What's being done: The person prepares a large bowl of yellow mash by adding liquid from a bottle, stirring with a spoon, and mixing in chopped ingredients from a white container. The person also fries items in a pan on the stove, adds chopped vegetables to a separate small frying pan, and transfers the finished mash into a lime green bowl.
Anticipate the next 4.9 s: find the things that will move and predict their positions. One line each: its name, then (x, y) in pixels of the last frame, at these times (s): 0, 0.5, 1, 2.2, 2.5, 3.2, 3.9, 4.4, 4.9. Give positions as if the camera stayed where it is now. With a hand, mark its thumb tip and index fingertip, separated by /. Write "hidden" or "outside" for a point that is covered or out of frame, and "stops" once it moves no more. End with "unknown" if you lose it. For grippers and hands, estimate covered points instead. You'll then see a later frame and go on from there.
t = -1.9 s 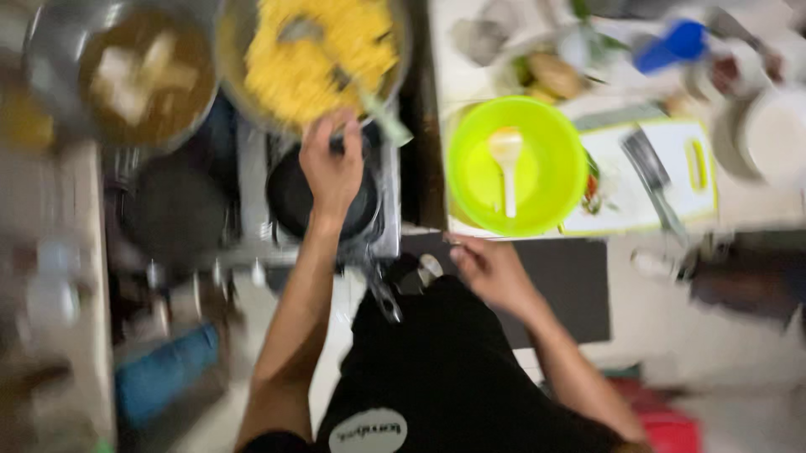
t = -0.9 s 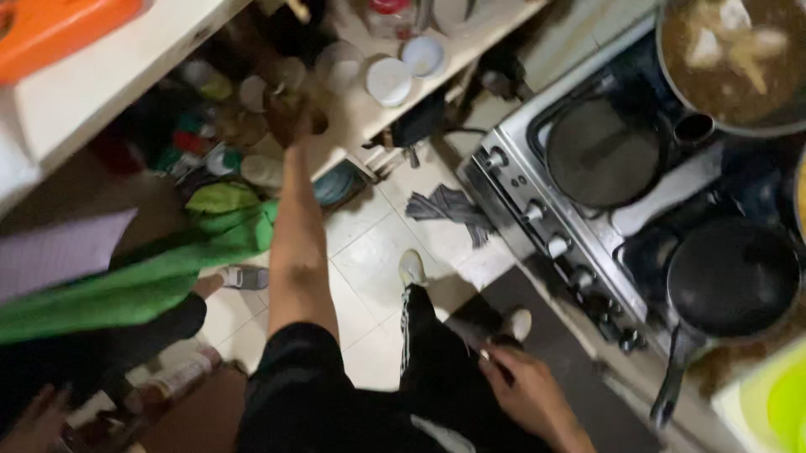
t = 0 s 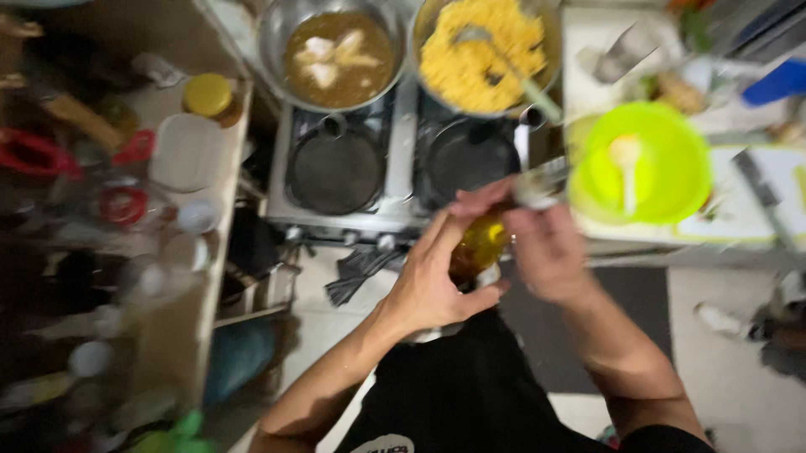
glass bottle of amber liquid: (485, 239) (697, 62) outside outside outside (549, 5) outside (600, 2) outside
metal ladle with pale green handle: (509, 70) (509, 70) (516, 63) (461, 22) (463, 4) outside (472, 12) (455, 32) (453, 34)
left hand: (492, 276)/(472, 219) (752, 113)/(667, 30) (572, 111)/(569, 113) (467, 43)/(454, 50) (470, 27)/(455, 36) (458, 14)/(442, 23) (490, 47)/(476, 58) (482, 61)/(472, 73) (480, 67)/(468, 78)
right hand: (506, 215)/(487, 195) outside (593, 6)/outside (582, 42)/(544, 35) (550, 56)/(512, 56) (490, 32)/(463, 21) (556, 29)/(525, 22) (544, 34)/(506, 29) (512, 14)/(485, 9)

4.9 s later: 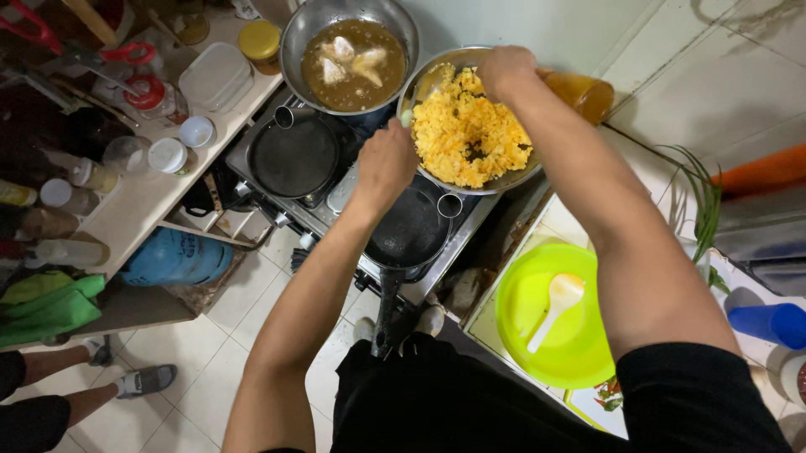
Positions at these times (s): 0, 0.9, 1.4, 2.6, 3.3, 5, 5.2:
glass bottle of amber liquid: (562, 91) (610, 96) (587, 135) (98, 195) (90, 197) stops
metal ladle with pale green handle: (419, 91) (419, 125) (426, 142) hidden hidden (416, 180) (416, 180)
white plastic seasoning jar: (173, 157) (173, 157) (173, 157) (173, 157) (176, 155) (425, 114) (395, 129)
left hand: (409, 131)/(399, 135) (417, 178)/(407, 168) (427, 189)/(415, 173) (77, 266)/(79, 264) (136, 235)/(141, 230) (376, 111)/(406, 111) (347, 124)/(385, 118)
right hand: (495, 99)/(478, 83) (525, 96)/(499, 70) (571, 85)/(587, 31) (53, 197)/(46, 179) (125, 178)/(91, 136) (507, 75)/(514, 86) unknown

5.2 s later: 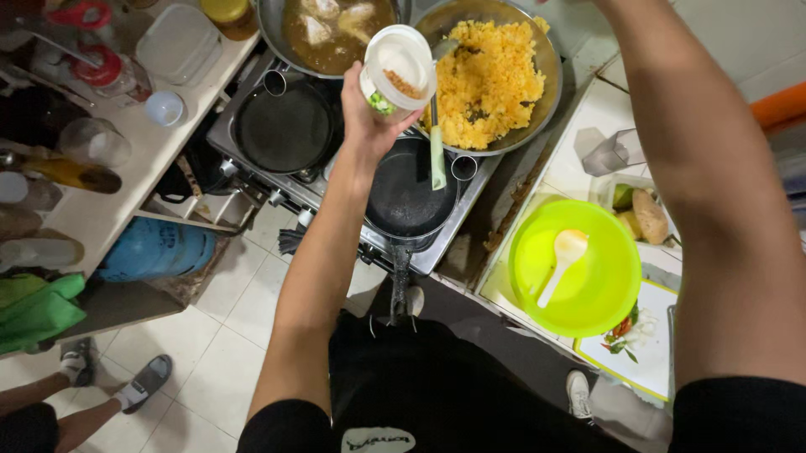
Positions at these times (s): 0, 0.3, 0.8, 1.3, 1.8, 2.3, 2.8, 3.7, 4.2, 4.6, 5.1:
metal ladle with pale green handle: (435, 113) (435, 113) (435, 113) (435, 113) (435, 113) (435, 113) (448, 101) (508, 131) (550, 50) (551, 83) (522, 90)
white plastic seasoning jar: (397, 76) (394, 76) (463, 52) (309, 182) (187, 160) (158, 128) stops
round white jar lid: hidden hidden outside (307, 171) (175, 161) (151, 126) stops
left hand: (357, 61)/(395, 55) (353, 63)/(393, 57) (390, 39)/(451, 31) (220, 189)/(247, 165) (130, 254)/(112, 245) (134, 231)/(126, 221) (366, 196)/(371, 191) (499, 138)/(479, 160) (500, 135)/(490, 144) (501, 124)/(491, 136) (501, 127)/(491, 139)

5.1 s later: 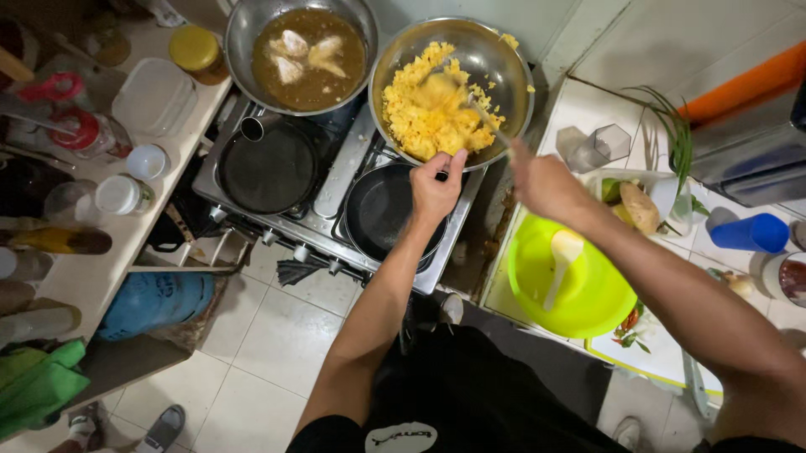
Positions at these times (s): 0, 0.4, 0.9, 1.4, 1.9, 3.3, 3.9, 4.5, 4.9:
metal ladle with pale green handle: (479, 113) (486, 124) (474, 102) (505, 93) (487, 99) (482, 139) (498, 76) (481, 109) (527, 69)
left hand: (463, 153)/(456, 167) (461, 153)/(455, 166) (460, 159)/(449, 175) (455, 156)/(447, 172) (444, 150)/(446, 174) (437, 143)/(435, 173) (435, 145)/(435, 170) (439, 145)/(439, 168) (440, 143)/(440, 165)
right hand: (519, 173)/(517, 147) (532, 177)/(528, 144) (520, 126)/(516, 104) (551, 150)/(538, 122) (519, 156)/(519, 149) (525, 176)/(501, 145) (524, 120)/(522, 109) (520, 144)/(519, 127) (544, 138)/(550, 146)

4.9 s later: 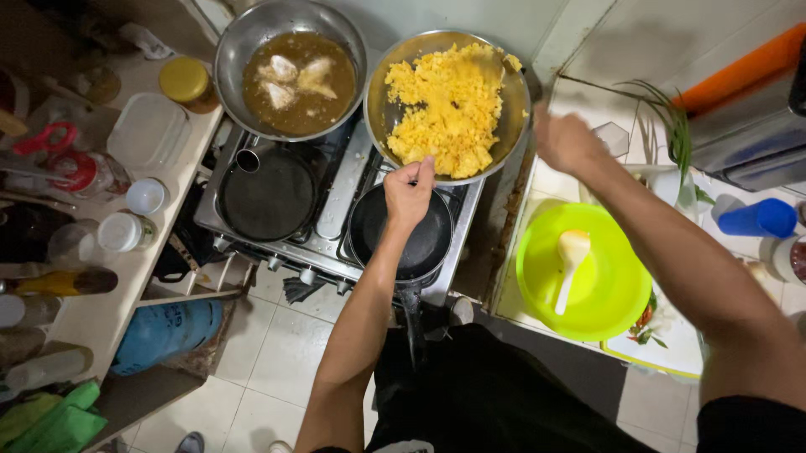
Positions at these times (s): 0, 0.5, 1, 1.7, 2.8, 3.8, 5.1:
metal ladle with pale green handle: (509, 78) (476, 106) (445, 106) (492, 65) (503, 142) (487, 136) (463, 107)
right hand: (533, 144)/(539, 150) (508, 136)/(509, 127) (488, 129)/(484, 107) (517, 117)/(521, 108) (549, 186)/(535, 158) (533, 184)/(518, 150) (493, 129)/(493, 116)

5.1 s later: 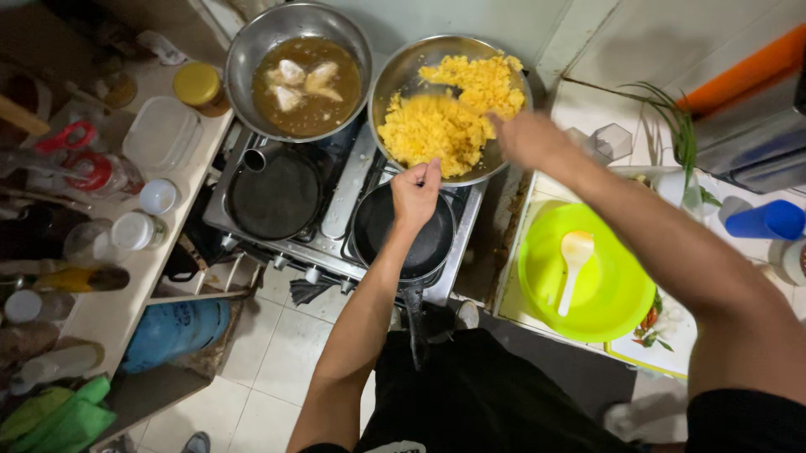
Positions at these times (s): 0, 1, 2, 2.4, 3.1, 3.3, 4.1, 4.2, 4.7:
metal ladle with pale green handle: (469, 108) (486, 104) (470, 161) (490, 148) (466, 146) (449, 119) (447, 117) (443, 128) (508, 86)
right hand: (498, 132)/(499, 118) (515, 167)/(513, 133) (528, 203)/(519, 165) (533, 204)/(520, 172) (507, 175)/(489, 150) (493, 159)/(484, 131) (479, 145)/(477, 121) (482, 155)/(480, 131) (520, 141)/(518, 117)

